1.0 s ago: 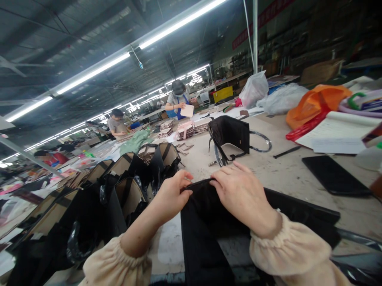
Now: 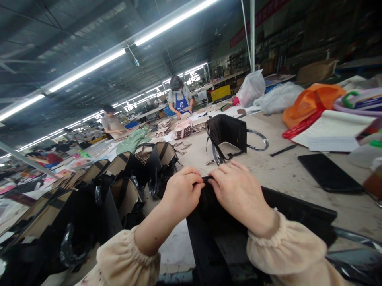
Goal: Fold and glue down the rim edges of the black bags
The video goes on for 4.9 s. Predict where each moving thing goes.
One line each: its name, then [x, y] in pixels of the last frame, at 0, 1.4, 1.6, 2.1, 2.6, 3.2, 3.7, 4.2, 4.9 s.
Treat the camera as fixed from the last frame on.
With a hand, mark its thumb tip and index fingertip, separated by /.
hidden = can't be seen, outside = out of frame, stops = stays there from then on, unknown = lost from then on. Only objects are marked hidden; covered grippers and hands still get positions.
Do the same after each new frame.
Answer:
left hand: [202, 184]/[204, 186] [200, 187]/[201, 185] [201, 187]/[203, 186] [200, 183]/[201, 188] [199, 183]/[199, 187] [196, 189]/[197, 185] [196, 190]/[199, 186] [195, 191]/[198, 184] [192, 192]/[199, 184]
right hand: [214, 178]/[213, 182] [209, 181]/[205, 184] [208, 181]/[205, 183] [214, 180]/[203, 170] [211, 179]/[200, 164] [210, 179]/[200, 168] [213, 182]/[206, 179] [212, 183]/[206, 182] [212, 182]/[206, 183]

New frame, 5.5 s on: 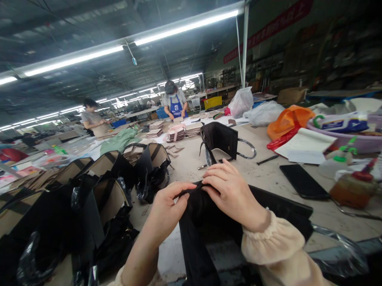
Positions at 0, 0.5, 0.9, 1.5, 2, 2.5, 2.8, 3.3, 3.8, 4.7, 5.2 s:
left hand: [188, 195]/[197, 188] [201, 187]/[203, 188] [196, 187]/[200, 191] [197, 189]/[201, 187] [196, 187]/[200, 190] [195, 186]/[199, 190] [194, 187]/[197, 192] [195, 190]/[199, 187] [197, 188]/[202, 186] [199, 186]/[203, 191] [195, 186]/[199, 191]
right hand: [208, 186]/[204, 186] [211, 183]/[208, 187] [213, 185]/[205, 187] [206, 185]/[203, 188] [208, 183]/[203, 185] [208, 184]/[198, 165] [208, 182]/[199, 163] [211, 184]/[203, 177] [208, 183]/[205, 187] [208, 183]/[204, 184] [209, 184]/[200, 163]

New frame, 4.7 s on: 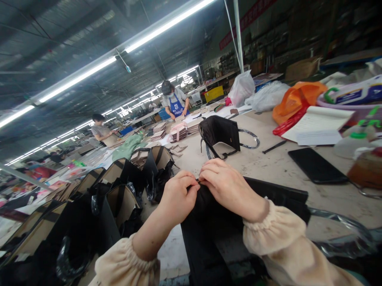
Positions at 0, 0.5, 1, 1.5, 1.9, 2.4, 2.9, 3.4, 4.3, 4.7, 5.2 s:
left hand: [196, 185]/[201, 189] [193, 185]/[197, 189] [194, 184]/[196, 187] [193, 183]/[194, 188] [193, 183]/[193, 189] [193, 183]/[193, 189] [192, 184]/[192, 189] [191, 184]/[190, 183] [193, 190]/[196, 186] stops
right hand: [205, 180]/[201, 182] [206, 181]/[195, 162] [206, 179]/[193, 162] [211, 179]/[196, 158] [209, 178]/[196, 157] [210, 178]/[195, 161] [203, 181]/[205, 184] stops

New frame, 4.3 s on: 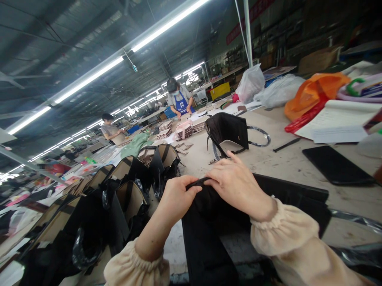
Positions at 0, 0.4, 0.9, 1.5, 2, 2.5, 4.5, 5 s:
black handbag with plastic-wrapped handles: [239, 227] [238, 227] [238, 228] [240, 228] [242, 231] [245, 227] hidden [225, 229]
left hand: [200, 188]/[202, 184] [200, 186]/[202, 185] [199, 186]/[204, 186] [201, 196]/[201, 178] [197, 186]/[197, 192] [208, 175]/[204, 185] unknown
right hand: [208, 180]/[208, 181] [208, 180]/[211, 183] [207, 181]/[209, 183] [209, 178]/[210, 179] [229, 179]/[222, 154] [232, 182]/[235, 177] [271, 185]/[244, 184] [265, 238]/[256, 219]

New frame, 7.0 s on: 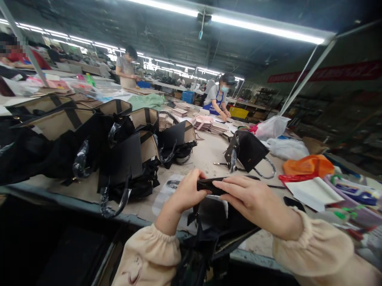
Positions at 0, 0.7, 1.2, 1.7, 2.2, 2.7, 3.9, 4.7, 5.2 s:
black handbag with plastic-wrapped handles: [221, 221] [216, 217] [217, 213] [219, 212] stops
left hand: [208, 191]/[205, 182] [210, 188]/[212, 180] [208, 180]/[211, 178] [208, 179]/[211, 179] [207, 178]/[210, 179] [209, 178]/[211, 179] [210, 182]/[210, 177] [211, 180]/[210, 169] [214, 181]/[215, 177]
right hand: [225, 197]/[213, 184] [214, 181]/[215, 186] [214, 178]/[217, 183] [215, 176]/[221, 183] [218, 179]/[206, 173] [218, 178]/[214, 180] [230, 176]/[234, 180] stops

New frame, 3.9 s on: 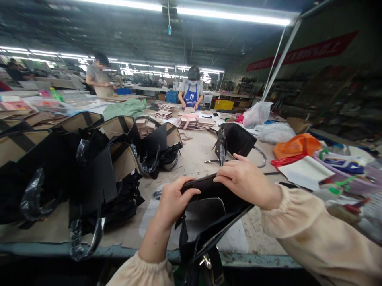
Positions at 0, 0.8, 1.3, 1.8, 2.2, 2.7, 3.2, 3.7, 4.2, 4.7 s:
black handbag with plastic-wrapped handles: [212, 221] [211, 219] [212, 221] [214, 222] [216, 222] [215, 224] [218, 224] [229, 224] stops
left hand: [196, 189]/[196, 182] [198, 186]/[196, 173] [200, 188]/[201, 182] [199, 186]/[200, 188] [202, 187]/[202, 182] [203, 183]/[201, 187] [211, 181]/[203, 190] stops
right hand: [217, 178]/[222, 181] [217, 173]/[223, 177] [217, 175]/[223, 179] [216, 176]/[223, 180] [218, 175]/[223, 180] [220, 175]/[222, 180] [222, 175]/[224, 180] [233, 177]/[235, 184] [232, 175]/[237, 181] [233, 174]/[236, 180]

